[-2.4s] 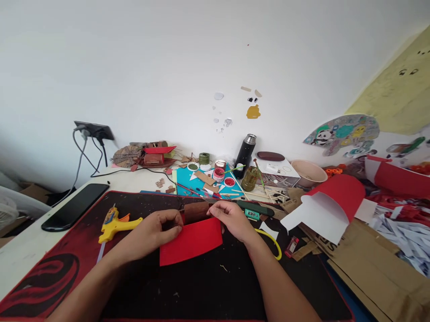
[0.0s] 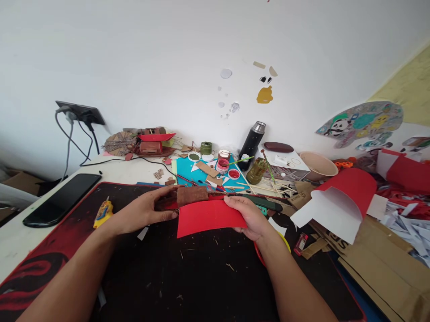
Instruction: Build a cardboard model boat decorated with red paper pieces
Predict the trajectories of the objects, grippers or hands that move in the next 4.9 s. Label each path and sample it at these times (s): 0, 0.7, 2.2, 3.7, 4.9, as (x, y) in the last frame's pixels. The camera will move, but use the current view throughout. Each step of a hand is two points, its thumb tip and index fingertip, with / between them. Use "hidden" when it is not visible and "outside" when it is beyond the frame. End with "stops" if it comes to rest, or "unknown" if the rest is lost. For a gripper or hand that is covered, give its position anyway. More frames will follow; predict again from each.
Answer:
red corrugated paper piece: (208, 217) (209, 224) (210, 214) (207, 219) (198, 245)
left hand: (179, 212)/(183, 185) (177, 209)/(179, 182) (178, 212)/(181, 182) (178, 214)/(182, 189) (188, 236)/(175, 239)
right hand: (223, 196)/(223, 209) (223, 199)/(221, 211) (224, 195)/(223, 208) (222, 198)/(221, 209) (199, 227)/(199, 231)

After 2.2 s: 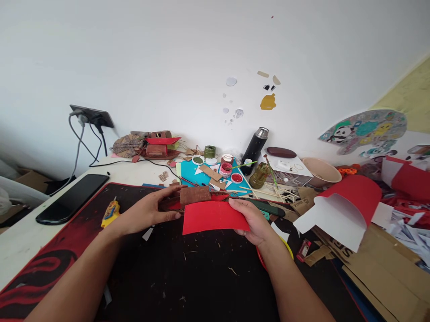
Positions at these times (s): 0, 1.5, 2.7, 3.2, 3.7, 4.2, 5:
red corrugated paper piece: (214, 216) (210, 222) (202, 247) (204, 246) (209, 244) stops
brown cardboard model boat: (196, 195) (196, 200) (197, 207) (197, 207) (198, 208) (199, 212) (197, 212)
left hand: (182, 214)/(185, 185) (182, 216)/(186, 192) (192, 238)/(179, 240) (178, 211)/(174, 191) (184, 216)/(189, 200) (182, 225)/(190, 208) (180, 226)/(186, 208)
right hand: (228, 199)/(227, 211) (225, 201)/(224, 212) (203, 229)/(203, 234) (205, 227)/(207, 234) (208, 226)/(211, 232) stops

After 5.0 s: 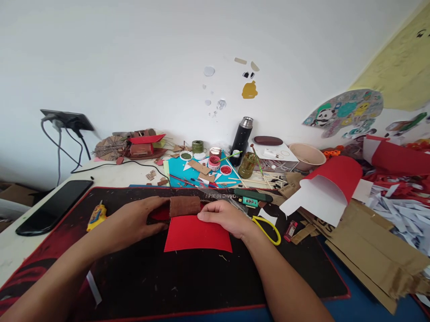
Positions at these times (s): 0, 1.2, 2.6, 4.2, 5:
red corrugated paper piece: (198, 234) (197, 234) (190, 240) hidden (198, 146)
brown cardboard model boat: (185, 207) (184, 206) (182, 198) stops
scissors with red and yellow handles: (254, 219) (254, 219) (254, 219) (251, 240) (246, 198)
left hand: (168, 222)/(174, 204) (167, 219)/(174, 201) (187, 220)/(189, 225) unknown
right hand: (195, 216)/(198, 222) (194, 217)/(199, 223) (190, 221)/(188, 227) (261, 257)/(252, 242) (230, 210)/(232, 205)

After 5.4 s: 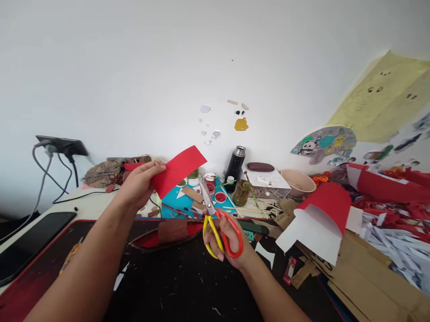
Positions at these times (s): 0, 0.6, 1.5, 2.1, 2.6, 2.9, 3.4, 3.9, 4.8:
red corrugated paper piece: (179, 170) (185, 179) (195, 191) (202, 198) stops
scissors with red and yellow handles: (214, 218) (211, 236) (212, 242) (212, 237) (214, 235) (214, 234) (217, 232) (215, 232) (213, 238)
left hand: (169, 167)/(165, 170) (178, 174)/(172, 174) (192, 183)/(184, 183) (199, 189)/(191, 189) (200, 191)/(192, 190) (201, 191)/(192, 189) (202, 189)/(196, 189) (199, 197)/(191, 194) (198, 197)/(188, 196)
right hand: (221, 216)/(204, 218) (211, 244)/(200, 230) (205, 246)/(197, 237) (199, 243)/(199, 234) (200, 238)/(200, 234) (200, 236)/(200, 233) (202, 232)/(204, 232) (200, 234)/(202, 230) (200, 246)/(195, 234)

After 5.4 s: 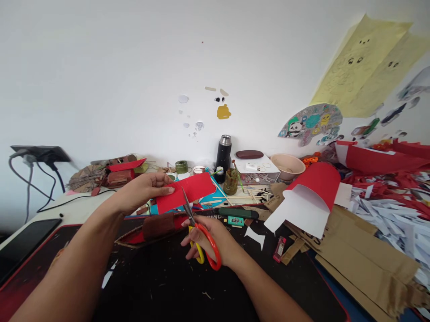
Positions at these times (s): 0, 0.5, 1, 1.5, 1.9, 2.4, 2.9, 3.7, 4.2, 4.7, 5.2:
red corrugated paper piece: (184, 192) (190, 197) (191, 200) (191, 200) (190, 201) (189, 218) (188, 211) (174, 208) (185, 208) (182, 212) (182, 212)
scissors with red and yellow handles: (196, 227) (201, 225) (202, 224) (202, 224) (201, 224) (210, 241) (217, 246) (201, 206) (205, 213) (202, 215) (205, 212)
left hand: (181, 192)/(172, 190) (187, 199)/(180, 196) (189, 201)/(183, 198) (189, 202)/(181, 198) (189, 202)/(182, 198) (199, 213)/(190, 210) (199, 204)/(190, 202) (172, 201)/(169, 204) (160, 194)/(166, 201) (178, 213)/(168, 226) (176, 217)/(161, 232)
right hand: (186, 229)/(181, 227) (188, 220)/(187, 230) (186, 222)/(191, 232) (186, 222)/(192, 232) (186, 223)/(194, 233) (193, 237)/(204, 250) (209, 236)/(206, 249) (193, 198)/(193, 210) (193, 207)/(198, 218) (189, 210)/(191, 218) (195, 206)/(198, 216)

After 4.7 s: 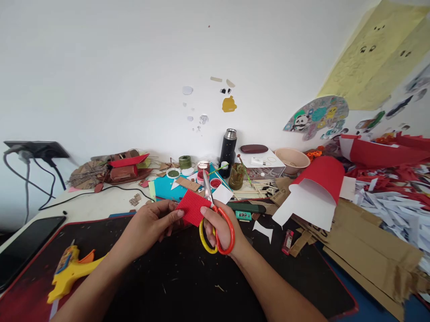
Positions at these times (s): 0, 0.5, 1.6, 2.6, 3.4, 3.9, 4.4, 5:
red corrugated paper piece: (193, 207) (193, 207) (184, 219) (155, 188) (159, 190) (162, 191) (169, 196) (171, 196)
scissors with red and yellow handles: (213, 210) (215, 207) (211, 213) (205, 213) (204, 219) (197, 228) stops
left hand: (190, 209)/(178, 222) (189, 213)/(172, 228) (179, 207)/(180, 209) (157, 187)/(155, 187) (162, 190)/(156, 190) (167, 190)/(160, 192) (175, 195)/(168, 195) (175, 197)/(168, 195)
right hand: (201, 206)/(201, 213) (206, 201)/(208, 212) (198, 211)/(204, 220) (212, 205)/(190, 214) (194, 213)/(189, 220) (183, 228)/(184, 229) stops

